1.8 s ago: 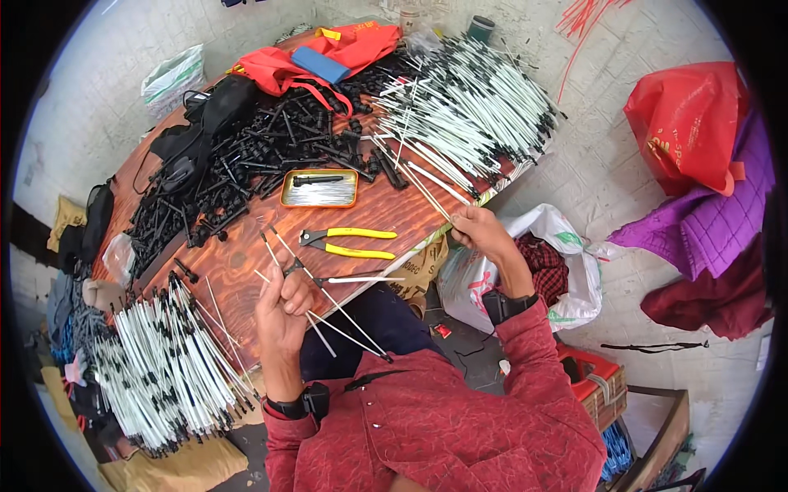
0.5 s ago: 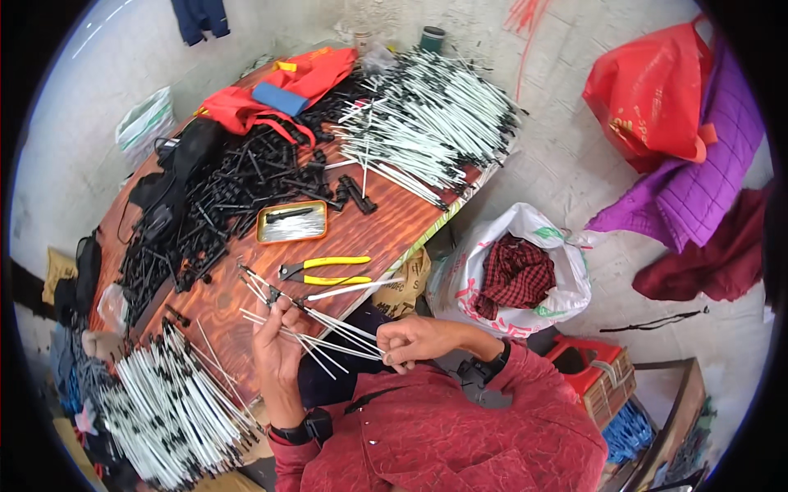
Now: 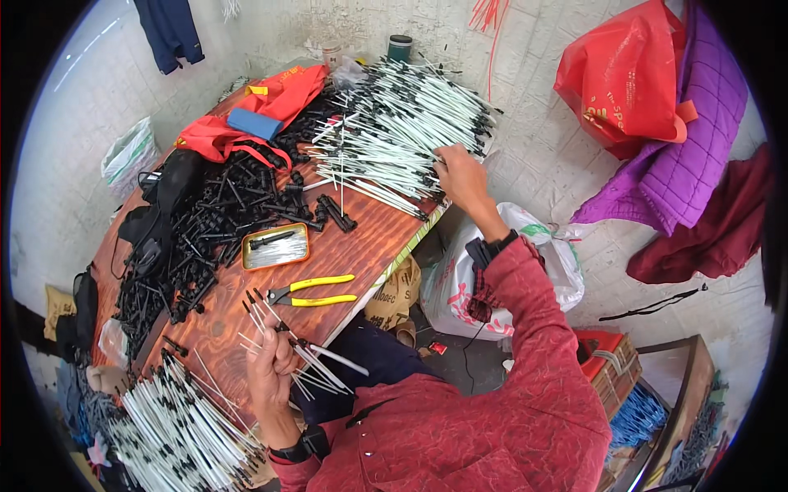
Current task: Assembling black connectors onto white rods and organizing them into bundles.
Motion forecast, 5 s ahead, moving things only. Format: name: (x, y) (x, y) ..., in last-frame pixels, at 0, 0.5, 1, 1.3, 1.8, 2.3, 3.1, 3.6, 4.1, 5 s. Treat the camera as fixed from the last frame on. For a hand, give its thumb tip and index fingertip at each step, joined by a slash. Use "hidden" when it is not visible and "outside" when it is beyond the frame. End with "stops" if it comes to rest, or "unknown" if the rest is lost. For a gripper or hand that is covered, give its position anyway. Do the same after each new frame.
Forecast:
bundle of white rods with black connectors: (295, 347) (293, 352) (304, 356) (304, 362) (311, 362) (308, 359) (283, 340) (287, 341) (283, 354) (288, 357)
hinged white rod with black connectors: (382, 197) (382, 197) (382, 197) (382, 197) (361, 200) (334, 193) (291, 320) hidden hidden hidden
hinged white rod with black connectors: hidden hidden hidden hidden hidden hidden (364, 210) (364, 210) (360, 185) (314, 296)
left hand: (264, 329)/(275, 313) (250, 333)/(261, 327) (258, 333)/(269, 328) (261, 337)/(272, 334) (268, 336)/(279, 332) (266, 335)/(276, 329) (245, 324)/(244, 313) (241, 321)/(245, 318) (243, 335)/(245, 336) (249, 331)/(249, 322)
right hand: (436, 163)/(438, 158) (446, 132)/(450, 135) (429, 143)/(434, 132) (424, 184)/(432, 181) (406, 223)/(404, 231) (391, 226)/(397, 236) (366, 338)/(380, 330) (361, 371)/(375, 360) (390, 210)/(404, 205) (390, 295)/(391, 294)

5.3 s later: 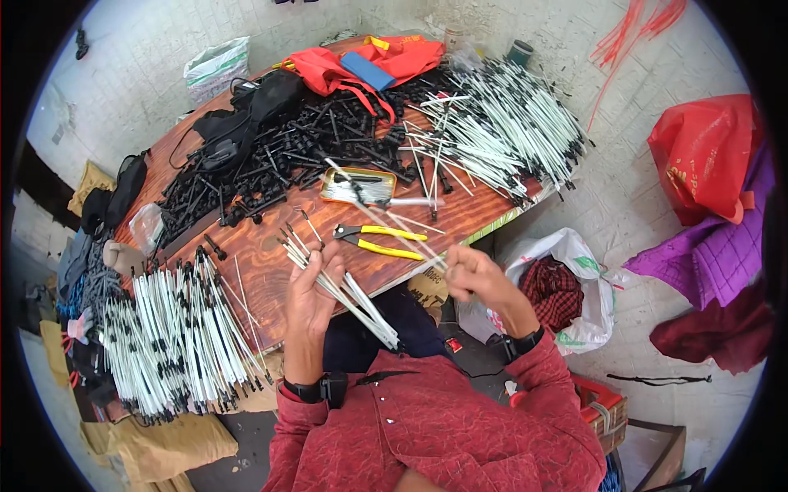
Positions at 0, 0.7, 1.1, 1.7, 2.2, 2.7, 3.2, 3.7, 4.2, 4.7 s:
bundle of white rods with black connectors: (341, 289) (330, 276) (331, 290) (352, 305) (349, 318) (332, 301) (335, 300) (333, 296) (298, 276) (295, 274)
hinged white rod with black connectors: (385, 218) (347, 254) (369, 287) (389, 313) hidden hidden hidden hidden hidden hidden
hinged white rod with black connectors: hidden hidden hidden hidden hidden (454, 154) (393, 157) (311, 115) (291, 221) (308, 246)
left hand: (313, 253)/(317, 240) (309, 244)/(313, 227) (291, 267)/(311, 264) (312, 286)/(325, 297) (329, 304)/(338, 318) (300, 271)/(315, 280) (299, 266)/(312, 272) (279, 259)/(288, 254) (249, 247)/(258, 231) (252, 242)/(259, 232)
right hand: (445, 273)/(450, 275) (408, 298)/(411, 307) (406, 348)/(409, 346) (408, 303)/(405, 288) (437, 198)/(442, 205) (480, 187)/(471, 195) (460, 190)/(459, 206) (390, 152)/(389, 167) (383, 249)/(383, 263) (390, 285)/(390, 288)

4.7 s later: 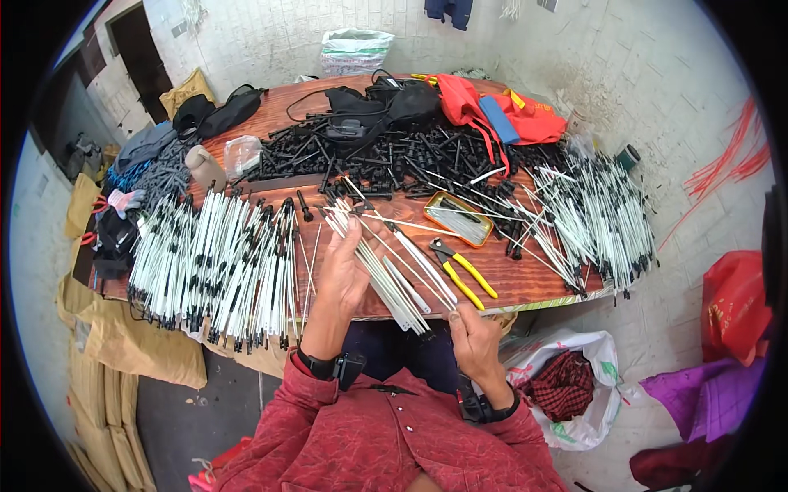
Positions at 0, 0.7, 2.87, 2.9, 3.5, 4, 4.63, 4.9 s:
bundle of white rods with black connectors: (376, 267) (376, 269) (393, 287) (390, 286) (389, 287) stops
hinged white rod with black connectors: hidden hidden (545, 241) (545, 240) (532, 233) (514, 253) (501, 248) (507, 230)
left hand: (352, 220)/(360, 215) (357, 223)/(366, 211) (381, 249)/(386, 242) (381, 248)/(386, 242) (379, 249)/(383, 244) stops
right hand: (454, 314)/(450, 317) (452, 329)/(445, 332) (577, 273)/(582, 273) (581, 271)/(585, 271) (550, 267)/(556, 271) (519, 282)/(523, 281) (529, 290)/(537, 290) (546, 271)/(538, 277)

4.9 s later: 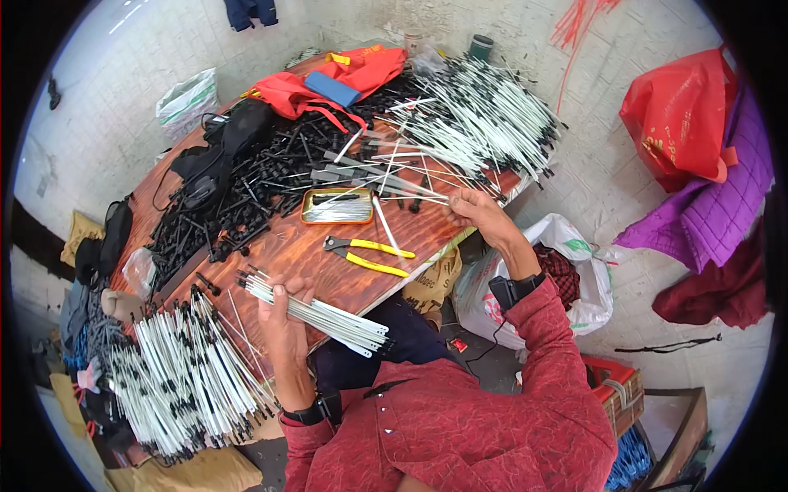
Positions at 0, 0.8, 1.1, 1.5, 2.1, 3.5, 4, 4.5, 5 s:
bundle of white rods with black connectors: (315, 314) (305, 308) (307, 311) (305, 309) (301, 309) (287, 328) (281, 336) (325, 327) (329, 322)
hinged white rod with black connectors: (388, 187) (310, 280) (308, 288) (300, 296) (315, 281) (298, 313) (297, 320) hidden hidden
yellow-handled pliers: (366, 253) (366, 253) (366, 253) (366, 253) (366, 253) (364, 249) (410, 227) (418, 230) (418, 230)
left hand: (277, 286)/(280, 277) (275, 281)/(280, 273) (275, 284)/(276, 275) (270, 285)/(274, 267) (265, 285)/(266, 266) (267, 305)/(268, 277) (271, 318)/(279, 292) (319, 306)/(328, 291) (332, 297)/(342, 280)
right hand: (448, 201)/(445, 210) (377, 301)/(377, 307) (369, 309)/(371, 327) (381, 308)/(380, 333) (376, 311)/(373, 306) (391, 275)/(387, 253) (420, 256)/(417, 230) (345, 354)/(348, 347) (338, 271)/(330, 255)

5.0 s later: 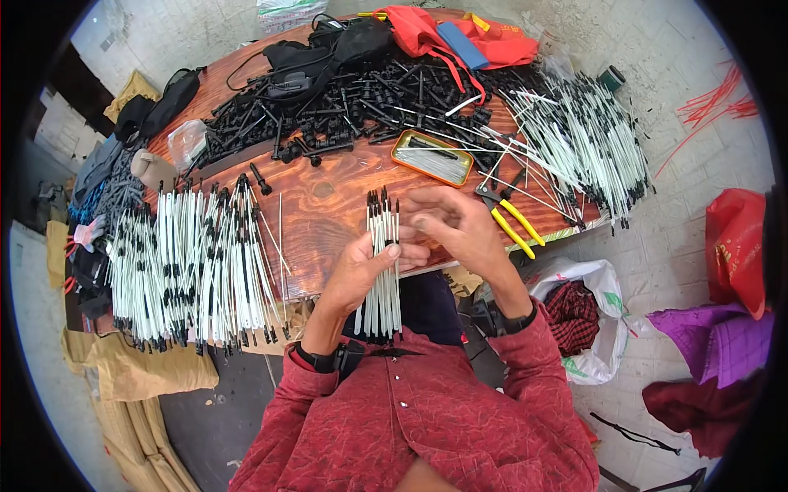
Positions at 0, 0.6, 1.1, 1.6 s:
right hand: (418, 222)/(414, 202) (389, 218)/(384, 207) stops

